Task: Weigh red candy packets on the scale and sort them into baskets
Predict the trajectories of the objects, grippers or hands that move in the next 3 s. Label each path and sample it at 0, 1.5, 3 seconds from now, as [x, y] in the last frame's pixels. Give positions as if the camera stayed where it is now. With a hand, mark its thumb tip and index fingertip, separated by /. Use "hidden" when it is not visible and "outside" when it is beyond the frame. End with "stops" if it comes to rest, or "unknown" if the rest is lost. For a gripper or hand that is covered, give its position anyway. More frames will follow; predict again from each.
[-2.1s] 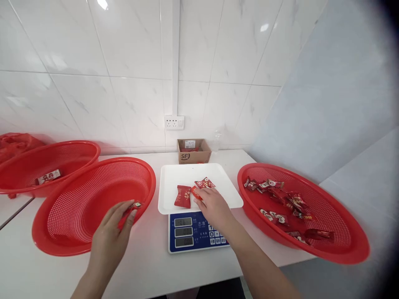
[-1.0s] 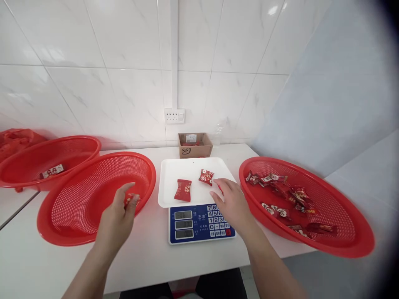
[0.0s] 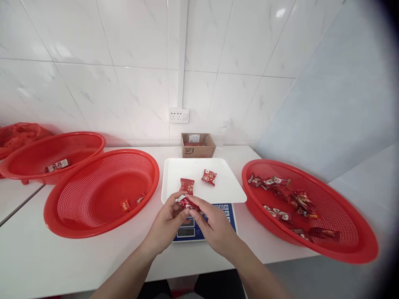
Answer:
red candy packet with white edges: [186, 202] [140, 180] [140, 180]
red patterned candy packet: [209, 176] [203, 205] [145, 168]
red candy packet with gold print: [186, 186] [186, 186] [200, 198]
left hand: [191, 208]/[189, 194] [203, 211]/[202, 210] [195, 199]/[195, 202]
right hand: [192, 212]/[184, 197] [204, 205]/[203, 212] [199, 195]/[198, 196]

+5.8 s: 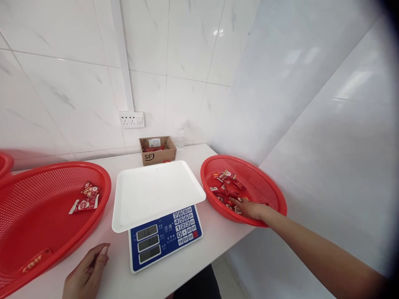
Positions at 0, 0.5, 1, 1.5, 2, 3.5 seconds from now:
dark red candy packet: hidden hidden [202, 178] [147, 207] stops
small orange candy packet: hidden hidden hidden [149, 185] [140, 196] [140, 196]
red and white candy packet: hidden hidden hidden [170, 182] [178, 178] [161, 197]
dark red candy packet: hidden hidden hidden [167, 194] [177, 190] hidden

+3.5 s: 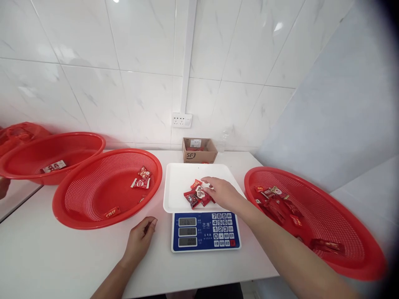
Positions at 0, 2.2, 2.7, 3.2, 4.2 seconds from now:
small orange candy packet: hidden hidden [249, 184] [210, 184] [210, 184]

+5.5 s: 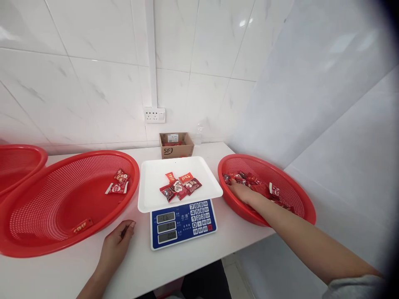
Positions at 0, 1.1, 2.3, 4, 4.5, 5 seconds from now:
red perforated basket: [69, 202] [69, 202] [69, 202] outside outside outside
red perforated basket: [16, 169] [16, 169] [16, 169] [16, 169] [16, 169] [74, 188]
red candy packet with gold label: hidden [234, 176] [176, 182] stops
left hand: [134, 225]/[135, 227] [135, 225]/[135, 228] [135, 224]/[136, 228] outside [21, 179]/[10, 190] [16, 200]/[27, 195]

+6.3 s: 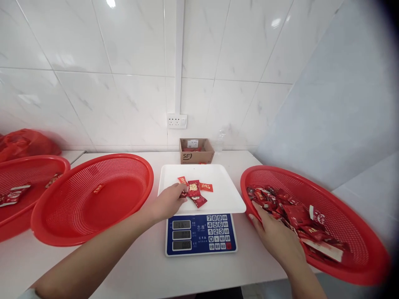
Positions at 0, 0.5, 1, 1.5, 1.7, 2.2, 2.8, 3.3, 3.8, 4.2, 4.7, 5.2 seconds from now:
dark red candy packet: [184, 194] [163, 192] [137, 191] stops
red and white candy packet: [199, 200] [199, 200] [186, 193] [169, 185] [163, 188] [150, 195] [134, 203] stops
red candy packet with gold label: [193, 188] [193, 188] [193, 188] [193, 188] [193, 188] [193, 188] [199, 193] [213, 234] [203, 244] [124, 196] [98, 221] [98, 221]
left hand: [186, 198]/[187, 197] [152, 184]/[153, 180] [203, 199]/[208, 203] [172, 180]/[173, 189] [149, 183]/[147, 191] [185, 190]/[194, 184] [193, 197]/[202, 190] [219, 246]/[219, 228] [199, 233]/[195, 258] [128, 195]/[120, 206] [185, 188]/[185, 182] [200, 178]/[203, 176]
right hand: [255, 213]/[253, 203] [256, 213]/[253, 203] [255, 214]/[253, 202] [255, 214]/[253, 203] [255, 214]/[253, 202] [255, 214]/[253, 203] [255, 214]/[253, 203] [217, 227]/[217, 243] [208, 228]/[207, 250] [250, 207]/[249, 214] [253, 208]/[252, 202] [253, 209]/[251, 201]

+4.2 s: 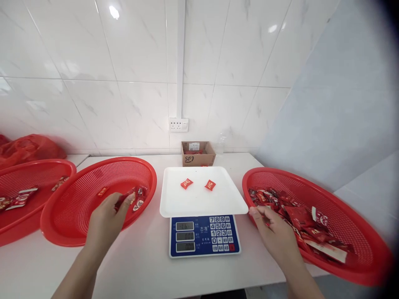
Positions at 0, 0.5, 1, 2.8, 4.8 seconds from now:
red candy packet with gold label: [129, 198] [104, 222] [104, 222] hidden hidden
left hand: [134, 196]/[126, 207] [187, 190]/[188, 184] [202, 180]/[205, 178] [135, 210]/[143, 200] unknown
right hand: [252, 208]/[251, 215] [255, 209]/[254, 203] [255, 210]/[253, 202] [253, 213]/[254, 203] [272, 225]/[261, 213]

